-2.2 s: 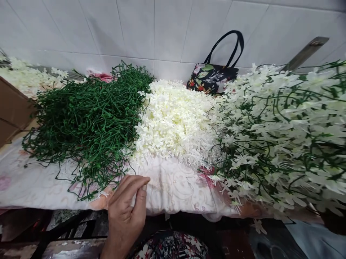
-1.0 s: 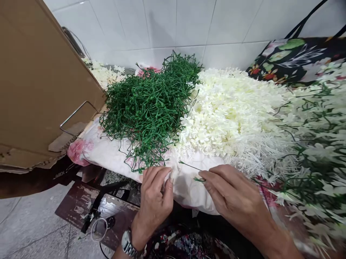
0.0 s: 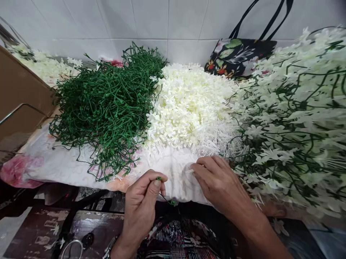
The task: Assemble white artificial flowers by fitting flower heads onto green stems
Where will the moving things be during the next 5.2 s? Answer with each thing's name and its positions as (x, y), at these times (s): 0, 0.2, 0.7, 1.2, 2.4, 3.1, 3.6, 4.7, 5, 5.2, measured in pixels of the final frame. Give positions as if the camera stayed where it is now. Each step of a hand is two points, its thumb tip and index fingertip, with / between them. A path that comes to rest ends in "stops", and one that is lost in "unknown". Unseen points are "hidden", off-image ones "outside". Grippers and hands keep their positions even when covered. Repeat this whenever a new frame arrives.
green plastic stem: (164, 196) (163, 198) (148, 175) hidden hidden hidden (156, 187) (177, 185) (179, 190) (180, 186)
white flower head: hidden hidden hidden hidden hidden hidden (174, 182) (187, 190) stops
left hand: (158, 178)/(164, 179) (160, 179)/(168, 182) (148, 167)/(155, 166) (155, 135)/(161, 121) (170, 132)/(174, 126) (168, 162)/(174, 167) (169, 172)/(175, 177) (175, 184)/(185, 180) (173, 191)/(188, 183) (174, 189)/(185, 185)
right hand: (201, 170)/(194, 174) (196, 171)/(192, 179) (188, 166)/(183, 169) (188, 164)/(182, 164) (190, 164)/(185, 166) (193, 164)/(188, 165) (188, 176)/(181, 177) (195, 186)/(190, 193) (195, 188)/(191, 196) (192, 188)/(189, 195)

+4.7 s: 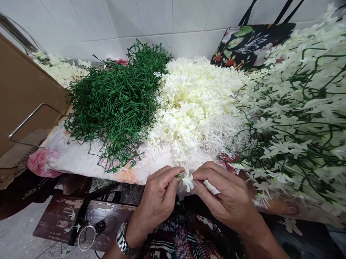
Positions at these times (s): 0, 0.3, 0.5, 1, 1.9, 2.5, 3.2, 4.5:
left hand: (177, 176)/(187, 173) (175, 182)/(190, 175) (176, 181)/(187, 178) (177, 178)/(183, 185) (178, 178)/(185, 186) (178, 178)/(185, 187) (176, 178)/(185, 186) (176, 178)/(181, 183)

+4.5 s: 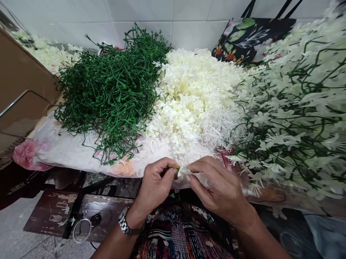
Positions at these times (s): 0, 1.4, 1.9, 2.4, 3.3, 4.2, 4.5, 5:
green plastic stem: (177, 171) (175, 169) (176, 173) (176, 168) hidden hidden (167, 152) (177, 162)
white flower head: (183, 172) (179, 170) (180, 175) (179, 170) (162, 190) (171, 160) (153, 155) (162, 169)
left hand: (175, 169)/(180, 174) (174, 168)/(178, 174) (178, 172)/(178, 177) (174, 170)/(174, 177) (184, 183)/(183, 185) (175, 155)/(181, 157) (181, 157)/(176, 158) (185, 166)/(184, 169)
right hand: (192, 173)/(188, 174) (187, 171)/(183, 175) (187, 173)/(183, 176) (184, 168)/(179, 176) (190, 186)/(176, 183) (207, 161)/(201, 166) (204, 164)/(198, 166) (196, 167)/(189, 172)

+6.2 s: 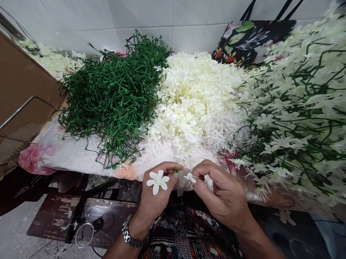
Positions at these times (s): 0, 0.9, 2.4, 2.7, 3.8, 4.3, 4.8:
white flower head: (190, 178) (188, 176) (183, 173) (185, 173) hidden hidden hidden
left hand: (180, 172)/(182, 172) (181, 173)/(187, 178) (176, 170)/(181, 173) (178, 169)/(183, 176) (171, 165)/(179, 153) (185, 140)/(191, 148) (170, 148)/(175, 147)
right hand: (197, 177)/(194, 182) (196, 175)/(190, 179) (194, 177)/(189, 175) (191, 171)/(185, 175) unknown

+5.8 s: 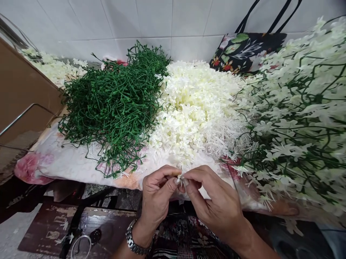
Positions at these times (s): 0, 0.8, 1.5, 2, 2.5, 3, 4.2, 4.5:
white flower head: (180, 181) (184, 184) (185, 184) (187, 183) (190, 181) (192, 180) (196, 180) (200, 192)
green plastic stem: hidden hidden hidden hidden (134, 158) (147, 178) (158, 171) (179, 188)
left hand: (182, 178)/(182, 174) (181, 181)/(186, 179) (181, 184)/(186, 181) (127, 151)/(126, 157) (119, 149)/(126, 144) (139, 173)/(149, 168) (155, 170)/(163, 173) (180, 186)/(187, 193)
right hand: (190, 179)/(182, 182) (190, 183)/(181, 180) (191, 187)/(185, 186) unknown

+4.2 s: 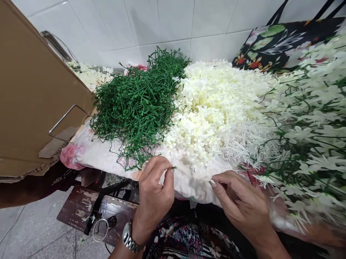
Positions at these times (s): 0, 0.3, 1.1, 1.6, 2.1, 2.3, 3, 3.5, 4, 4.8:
white flower head: (209, 182) (213, 194) (204, 185) (204, 185) (201, 186) (202, 186) (202, 188) (183, 170) (169, 162) (166, 183)
green plastic stem: (171, 168) (192, 188) (198, 185) (199, 185) (198, 186) (198, 186) (198, 189) (180, 219) (181, 212) (176, 187)
left hand: (168, 167)/(176, 171) (192, 186)/(199, 193) (193, 184)/(202, 190) (193, 185)/(201, 193) (192, 185)/(202, 194) (192, 186)/(200, 194) (193, 187)/(202, 196) (179, 173)/(180, 175) (166, 168)/(164, 167) (179, 186)/(177, 193)
right hand: (217, 181)/(214, 185) (220, 192)/(218, 199) (211, 185)/(207, 192) (209, 185)/(203, 189) (206, 185)/(201, 191) (207, 188)/(201, 188) (208, 188)/(202, 194) (206, 209)/(201, 191) (188, 218)/(181, 207) (185, 181)/(176, 182)

